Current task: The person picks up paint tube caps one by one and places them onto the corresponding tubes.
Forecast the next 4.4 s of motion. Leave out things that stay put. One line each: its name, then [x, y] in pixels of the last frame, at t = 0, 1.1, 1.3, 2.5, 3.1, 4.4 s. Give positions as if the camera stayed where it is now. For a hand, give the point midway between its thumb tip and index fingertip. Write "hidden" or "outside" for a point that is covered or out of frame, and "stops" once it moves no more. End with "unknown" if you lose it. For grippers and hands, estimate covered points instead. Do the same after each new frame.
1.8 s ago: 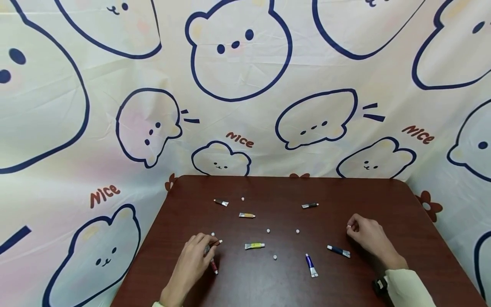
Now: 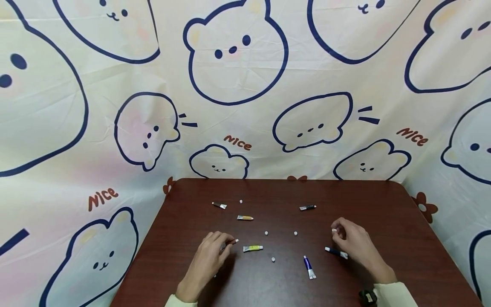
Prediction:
brown paint tube: [229, 244] [244, 243] [248, 244] [262, 245] [268, 248] [275, 249]
small white cap: [334, 230] [323, 233] [319, 234] [304, 238] [298, 240] [282, 249]
left hand: [228, 244] [241, 245] [244, 245] [260, 246] [265, 249] [270, 251]
right hand: [328, 232] [317, 234] [313, 235] [298, 239] [292, 241] [276, 250]

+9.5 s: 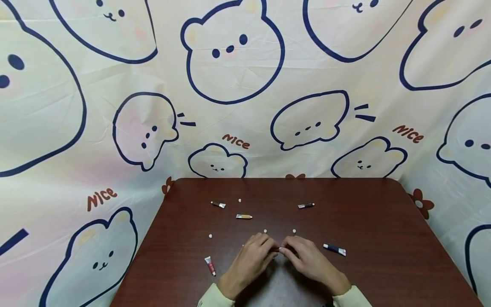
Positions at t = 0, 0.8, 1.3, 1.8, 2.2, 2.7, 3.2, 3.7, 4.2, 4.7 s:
brown paint tube: [275, 249] [272, 247] [248, 236] [236, 236] [231, 237] [229, 238] [227, 240] stops
small white cap: [281, 248] [277, 246] [255, 234] [241, 235] [235, 236] stops
left hand: [273, 251] [268, 248] [246, 237] [232, 237] [226, 239] [226, 240] [218, 240] [203, 241] [197, 250] [203, 258]
right hand: [275, 251] [275, 248] [282, 240] [287, 236] [289, 233] stops

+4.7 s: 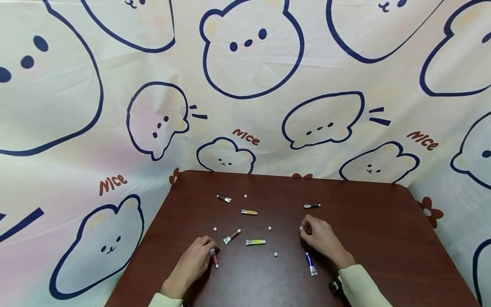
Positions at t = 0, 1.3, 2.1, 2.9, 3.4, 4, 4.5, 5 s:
red paint tube: [214, 258] [227, 256] [238, 249] [254, 243] [262, 243] [269, 246] [275, 249] [278, 249]
small white cap: [302, 228] [303, 233] [303, 233] [302, 235] [297, 238] [294, 244] [289, 249] [284, 252]
left hand: [208, 250] [220, 257] [233, 250] [247, 243] [252, 243] [261, 246] [269, 250] [271, 251]
right hand: [297, 230] [298, 235] [298, 235] [296, 236] [291, 237] [287, 244] [283, 251] [277, 253]

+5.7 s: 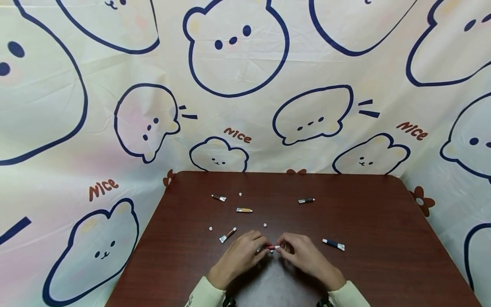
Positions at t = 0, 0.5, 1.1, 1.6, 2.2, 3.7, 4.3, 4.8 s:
red paint tube: [269, 248] [269, 248] [270, 248] [270, 249] [271, 250] [274, 251] [273, 264] [274, 274]
small white cap: [278, 247] [277, 247] [278, 247] [279, 248] [279, 249] [281, 251] [280, 264] [280, 275]
left hand: [265, 249] [265, 249] [266, 250] [267, 251] [268, 252] [271, 253] [269, 265] [269, 274]

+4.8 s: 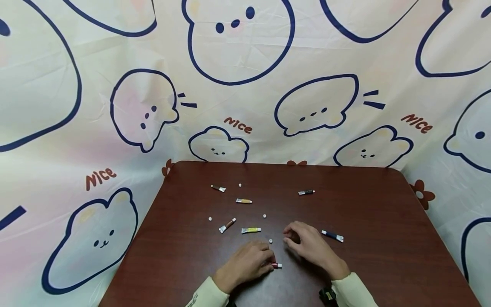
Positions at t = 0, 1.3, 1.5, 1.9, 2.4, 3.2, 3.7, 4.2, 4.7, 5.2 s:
orange-yellow paint tube: [244, 201] [244, 201] [244, 201] [244, 201] [245, 202] [246, 202] [247, 205] [248, 203] [256, 206] [263, 211]
small white cap: [271, 241] [271, 241] [271, 241] [271, 241] [271, 241] [271, 241] [271, 239] [273, 235] [279, 229] [281, 223]
left hand: [268, 266] [252, 237] [248, 231] [243, 213] [238, 204] [240, 203] [240, 204] [241, 203] [248, 208] [255, 212]
right hand: [278, 237] [275, 236] [275, 237] [273, 237] [271, 239] [265, 242] [265, 241] [267, 237] [274, 230] [275, 224]

